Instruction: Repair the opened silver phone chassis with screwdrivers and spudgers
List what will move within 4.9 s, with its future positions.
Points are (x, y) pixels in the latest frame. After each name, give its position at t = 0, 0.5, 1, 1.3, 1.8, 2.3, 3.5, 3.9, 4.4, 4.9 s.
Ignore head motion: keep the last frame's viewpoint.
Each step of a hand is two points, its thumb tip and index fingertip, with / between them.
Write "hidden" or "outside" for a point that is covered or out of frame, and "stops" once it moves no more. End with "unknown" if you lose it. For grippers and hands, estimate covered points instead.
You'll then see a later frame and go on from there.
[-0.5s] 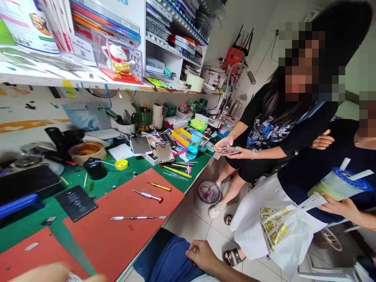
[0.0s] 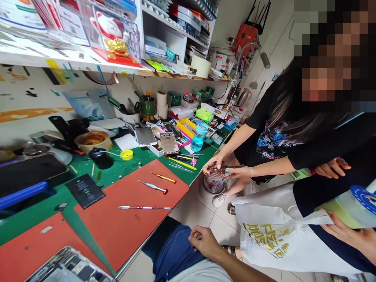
gold smartphone with black screen: (222, 172) (222, 172) (222, 172) (222, 172) (221, 172) (216, 173) (201, 216) (199, 222) (198, 225) (196, 226)
right hand: (186, 238)/(189, 239) (186, 241)/(189, 242) (187, 238)/(190, 241) (193, 233)/(194, 238) (190, 236)/(191, 236) (190, 230)/(190, 232) (202, 205)/(202, 212) (199, 224)/(196, 216) (197, 225)/(193, 220) (193, 226)/(191, 227)

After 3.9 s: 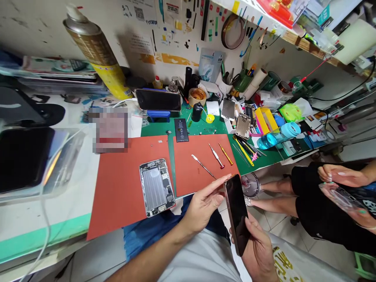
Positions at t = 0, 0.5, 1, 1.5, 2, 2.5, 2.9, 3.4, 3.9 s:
gold smartphone with black screen: (237, 214) (235, 215) (234, 214) (232, 216) (231, 215) (232, 212) (232, 211) (230, 210) (227, 209)
left hand: (224, 197)/(229, 177) (225, 191)/(228, 176) (225, 191)/(228, 177) (226, 189)/(228, 177) (225, 186)/(227, 176) (224, 182)/(228, 175) (225, 184)/(228, 175) (226, 184)/(227, 174) (224, 178)/(226, 174)
right hand: (242, 218)/(238, 207) (241, 219)/(236, 209) (239, 216)/(232, 212) (235, 218)/(230, 214) (236, 216)/(229, 213) (237, 216)/(230, 206) (238, 215)/(232, 205) (236, 213)/(231, 208) (234, 213)/(229, 206)

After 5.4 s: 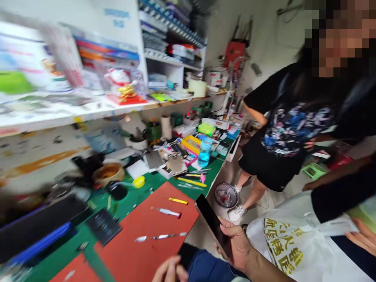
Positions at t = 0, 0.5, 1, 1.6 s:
gold smartphone with black screen: (213, 225) (220, 211) (224, 225) (213, 242)
right hand: (219, 227)/(213, 220) (233, 207)/(232, 202) (221, 213)/(216, 215) (216, 226)/(212, 227)

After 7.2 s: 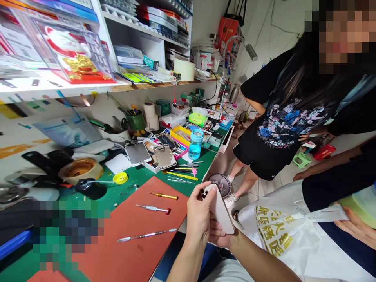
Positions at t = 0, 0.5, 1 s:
gold smartphone with black screen: (219, 209) (220, 205) (222, 202)
left hand: (215, 185)/(209, 183) (217, 180)/(210, 180) (219, 177)/(212, 176)

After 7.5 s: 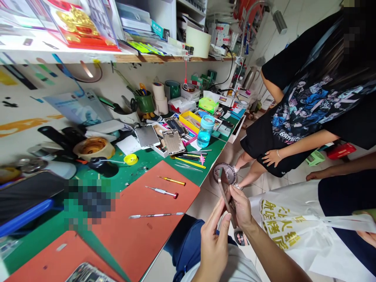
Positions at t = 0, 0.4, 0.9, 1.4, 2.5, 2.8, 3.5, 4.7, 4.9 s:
gold smartphone with black screen: (228, 200) (225, 198) (223, 194) (223, 195) (222, 195) (220, 193) (216, 207) (217, 208) (217, 204)
left hand: (228, 215)/(224, 198) (221, 213)/(221, 204) (217, 212)/(218, 204) (217, 212)/(218, 205) (214, 207)/(218, 200) (211, 202)/(211, 192) (207, 195)/(205, 188) stops
right hand: (229, 186)/(228, 194) (232, 188)/(228, 197) (231, 189)/(226, 190) (231, 190)/(223, 192) (232, 189)/(224, 189) (227, 185)/(219, 186) (221, 195)/(214, 192) (223, 196)/(216, 193) (225, 194)/(217, 193)

